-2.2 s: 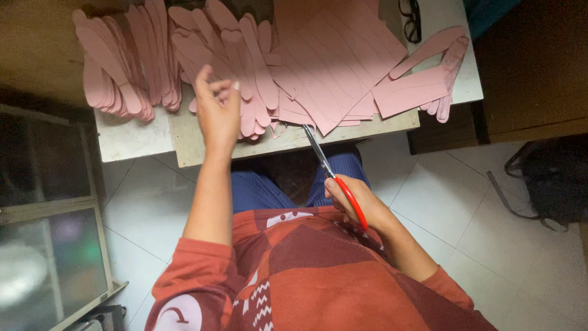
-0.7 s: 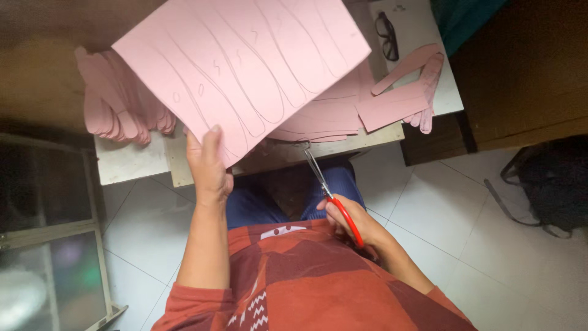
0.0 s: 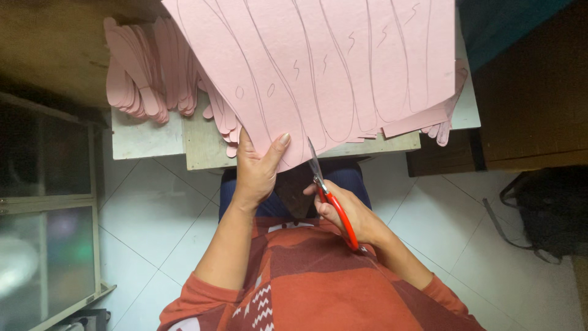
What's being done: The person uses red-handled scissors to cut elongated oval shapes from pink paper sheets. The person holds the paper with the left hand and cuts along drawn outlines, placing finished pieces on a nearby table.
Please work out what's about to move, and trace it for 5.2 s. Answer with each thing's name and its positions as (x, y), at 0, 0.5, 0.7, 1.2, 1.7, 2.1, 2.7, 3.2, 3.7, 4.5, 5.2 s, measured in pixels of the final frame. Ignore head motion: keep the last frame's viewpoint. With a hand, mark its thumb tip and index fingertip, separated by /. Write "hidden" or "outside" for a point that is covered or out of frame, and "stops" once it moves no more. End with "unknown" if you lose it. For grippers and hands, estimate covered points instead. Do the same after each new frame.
red-handled scissors: (326, 191) (329, 190) (329, 189) (334, 186) (340, 188) (342, 191) (344, 195) (348, 195) (351, 194) (351, 201) (352, 190)
large pink sheet with drawn outlines: (323, 60) (328, 57) (326, 56) (345, 62) (347, 63) (331, 74) (333, 81) (366, 93) (368, 91) (356, 96) (384, 112)
left hand: (286, 138)/(269, 111) (293, 138)/(277, 114) (292, 137)/(277, 114) (296, 142)/(287, 120) (300, 144)/(287, 118) (290, 135)/(288, 119) (291, 145)/(296, 132) (306, 153)/(312, 137) (307, 150)/(311, 135) (293, 141)/(287, 117) (308, 154)/(302, 131)
right hand: (317, 206)/(310, 195) (322, 196)/(320, 206) (322, 194)/(325, 209) (331, 190)/(322, 205) (335, 192)/(332, 210) (338, 196)/(341, 215) (344, 200)/(338, 216) (348, 195)/(336, 217) (353, 196)/(343, 220) (356, 207)/(338, 219) (352, 194)/(347, 218)

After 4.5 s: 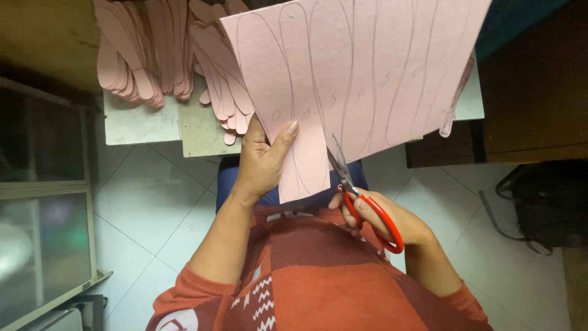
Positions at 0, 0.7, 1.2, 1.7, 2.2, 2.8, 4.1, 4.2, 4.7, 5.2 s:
red-handled scissors: (352, 191) (353, 180) (353, 179) (354, 179) (352, 175) (352, 182) (345, 150) (344, 150) (339, 145) (330, 117)
large pink sheet with drawn outlines: (360, 83) (390, 100) (384, 96) (381, 100) (390, 102) (384, 103) (389, 100) (389, 100) (373, 95) (376, 88)
left hand: (294, 128)/(288, 103) (309, 142)/(303, 118) (305, 139)/(300, 116) (298, 114)/(293, 94) (305, 123)/(301, 102) (296, 108)/(292, 94) (307, 114)/(306, 103) (307, 114)/(305, 103) (302, 110)/(299, 97) (302, 101)/(299, 92)
right hand: (357, 197)/(338, 209) (353, 185)/(347, 208) (349, 182)/(340, 204) (346, 187)/(337, 198) (341, 181)/(335, 183) (336, 188)/(330, 187) (327, 166)/(325, 158) (327, 167)/(325, 159) (324, 152)/(320, 155) (322, 130)/(316, 130)

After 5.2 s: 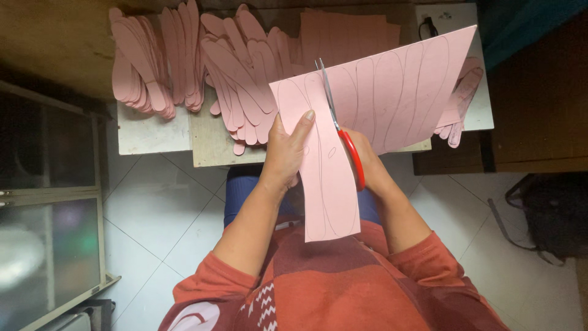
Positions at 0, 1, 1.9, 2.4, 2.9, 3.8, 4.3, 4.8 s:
red-handled scissors: (338, 129) (354, 129) (347, 188) (346, 182) (354, 172) (360, 177) (360, 174) (364, 169)
large pink sheet with drawn outlines: (386, 103) (371, 109) stops
pink paper strip with two outlines: hidden (318, 135) (284, 75) (297, 148) (319, 195) (322, 198) (319, 196) (311, 195)
left hand: (311, 113)/(308, 103) (312, 100)/(311, 96) (297, 129)/(291, 106) (288, 122)/(283, 106) (319, 158)/(319, 136) (321, 162)/(320, 137) (319, 159)/(320, 134) (318, 163)/(323, 139)
right hand: (331, 141)/(324, 141) (334, 147)/(339, 146) (338, 197)/(326, 183) (333, 205)/(339, 199) (348, 191)/(335, 165) (359, 197)/(336, 160) (362, 195)/(342, 189) (371, 197)/(337, 170)

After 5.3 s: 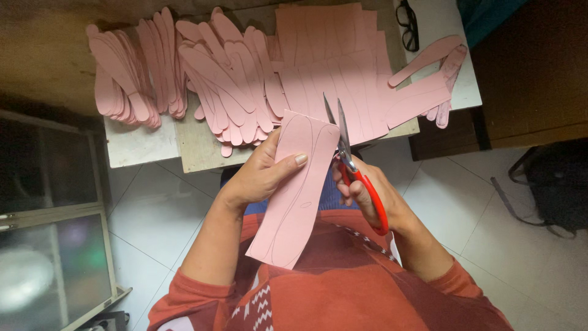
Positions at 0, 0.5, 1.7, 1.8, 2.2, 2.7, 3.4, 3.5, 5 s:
red-handled scissors: (348, 162) (360, 149) (346, 161) (345, 161) (342, 169) (346, 165) (344, 180) (342, 181) (338, 182)
pink paper strip with two outlines: (296, 190) (289, 169) (248, 138) (245, 136) (237, 113) (245, 109) (245, 92) (245, 92) (296, 74)
left hand: (301, 158)/(306, 126) (305, 151)/(319, 135) (288, 137)/(296, 128) (285, 138)/(293, 128) (271, 123)/(285, 122) (315, 139)/(310, 133) (304, 144)/(301, 126) (303, 145)/(301, 126) (303, 138)/(288, 113)
right hand: (358, 186)/(337, 180) (379, 158)/(338, 173) (362, 175)/(329, 183) (362, 174)/(331, 186) (354, 178)/(335, 195) (356, 188)/(320, 172) (350, 195)/(338, 198) (349, 197)/(339, 200) (334, 189)/(329, 198)

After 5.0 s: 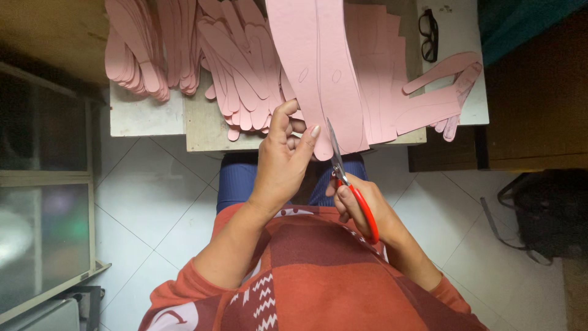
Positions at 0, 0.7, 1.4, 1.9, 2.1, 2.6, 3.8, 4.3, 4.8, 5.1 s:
red-handled scissors: (344, 179) (344, 178) (349, 179) (350, 179) (350, 179) (349, 184) (348, 189) (350, 183) stops
pink paper strip with two outlines: (319, 64) (318, 65) (328, 80) (325, 80) (324, 78) (314, 89) (309, 97) (328, 112) stops
left hand: (317, 130)/(304, 103) (318, 131)/(304, 105) (326, 136)/(318, 116) (324, 134)/(317, 115) (324, 135)/(318, 113) (312, 123)/(306, 110) (296, 114)/(288, 95) (316, 135)/(310, 115) stops
right hand: (339, 185)/(332, 195) (338, 183)/(343, 202) (342, 182)/(334, 189) (339, 183)/(344, 201) (339, 182)/(345, 200) (344, 195)/(340, 202) (341, 206)/(337, 209) (334, 207)/(325, 190) (337, 193)/(321, 174) (336, 189)/(330, 175)

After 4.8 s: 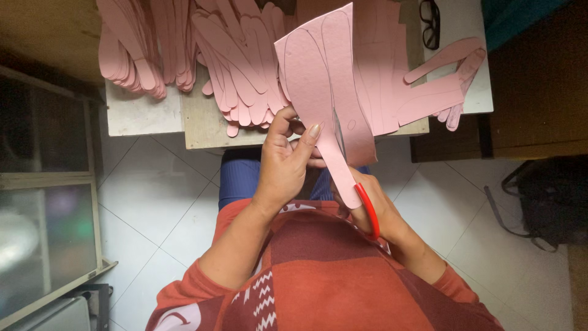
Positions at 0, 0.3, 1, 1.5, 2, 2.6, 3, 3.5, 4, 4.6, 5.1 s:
red-handled scissors: (355, 180) (354, 180) (360, 179) (355, 177) (357, 185) (358, 189) (359, 179) (350, 173) (353, 175) (348, 156) (343, 155)
pink paper strip with two outlines: (328, 104) (326, 101) (326, 107) (314, 98) (299, 97) (300, 106) (323, 124) (327, 125) (329, 125) (329, 120) (324, 127)
left hand: (317, 129)/(309, 110) (316, 127)/(309, 108) (313, 110)/(310, 97) (298, 102)/(296, 92) (283, 97)/(281, 88) (282, 107)/(280, 92) (309, 125)/(308, 107) (314, 129)/(313, 116) (315, 131)/(315, 119) (317, 126)/(316, 114) (309, 112)/(305, 102)
right hand: (339, 187)/(322, 168) (337, 183)/(331, 169) (337, 185)/(338, 189) (336, 186)/(342, 186) (362, 207)/(354, 210) (367, 212)/(365, 213) (357, 200)/(357, 216) (338, 201)/(324, 159) (340, 204)/(328, 169) (341, 187)/(333, 179) (340, 188)/(344, 197)

